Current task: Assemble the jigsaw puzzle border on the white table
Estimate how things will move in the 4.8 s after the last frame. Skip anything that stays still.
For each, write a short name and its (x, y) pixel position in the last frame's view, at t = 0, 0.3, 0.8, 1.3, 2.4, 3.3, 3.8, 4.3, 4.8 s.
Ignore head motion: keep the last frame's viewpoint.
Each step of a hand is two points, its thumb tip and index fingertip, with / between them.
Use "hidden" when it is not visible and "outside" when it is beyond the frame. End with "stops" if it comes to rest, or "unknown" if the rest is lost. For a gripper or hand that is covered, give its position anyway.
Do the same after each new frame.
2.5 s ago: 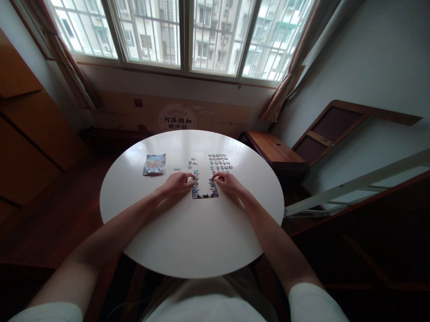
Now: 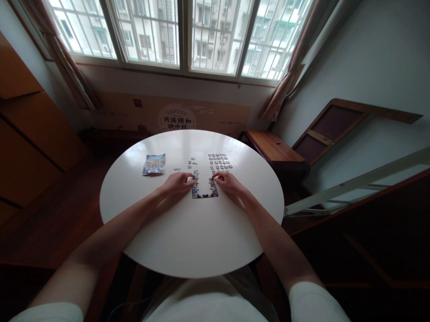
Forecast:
right hand: (215, 179)/(212, 179) (216, 179)/(212, 179) (215, 179)/(213, 179) (216, 180)/(213, 179) (216, 179)/(212, 177) (215, 179)/(212, 177) (215, 179)/(212, 178) (212, 174)/(210, 173) (191, 164)/(192, 162)

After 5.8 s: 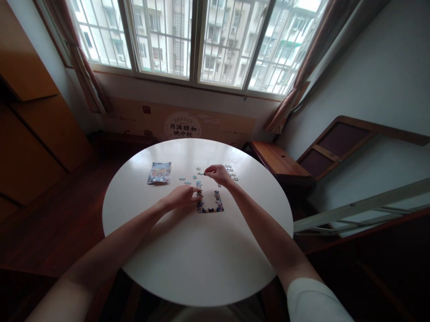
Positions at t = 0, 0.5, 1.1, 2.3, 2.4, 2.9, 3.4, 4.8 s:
small blue jigsaw piece: (205, 174) (216, 185) (216, 189) (217, 186) (218, 186) (215, 190) stops
right hand: (206, 174)/(204, 173) (216, 185)/(215, 185) (217, 187)/(214, 187) (217, 187)/(215, 186) (218, 186)/(216, 186) (216, 187)/(216, 188) (215, 188)/(215, 188) (219, 187)/(215, 188)

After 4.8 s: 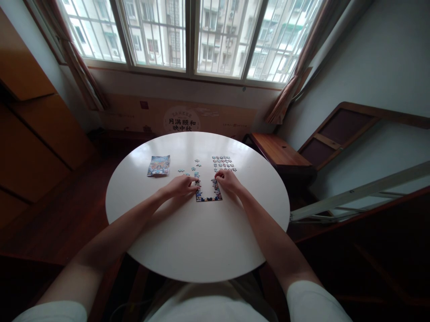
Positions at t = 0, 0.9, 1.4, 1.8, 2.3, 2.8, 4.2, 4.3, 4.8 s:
right hand: (218, 178)/(215, 179) (218, 178)/(214, 179) (218, 178)/(214, 179) (217, 178)/(214, 179) (217, 177)/(215, 178) (218, 178)/(214, 180) (217, 178)/(214, 179) (218, 176)/(214, 176) (203, 161)/(200, 161)

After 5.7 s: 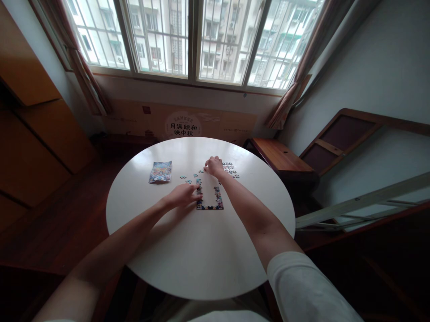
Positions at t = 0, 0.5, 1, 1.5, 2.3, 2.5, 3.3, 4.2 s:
small blue jigsaw piece: (205, 168) (203, 168) (218, 183) (214, 188) (210, 190) stops
left hand: (203, 196)/(198, 194) (203, 197)/(199, 194) (207, 192)/(208, 185) (208, 193)/(207, 188) stops
right hand: (204, 168)/(205, 168) (202, 169)/(201, 167) (218, 181)/(219, 180) (214, 188)/(215, 187) (211, 192)/(211, 189) (211, 192)/(210, 190) (211, 192)/(211, 194) (211, 191)/(212, 194)

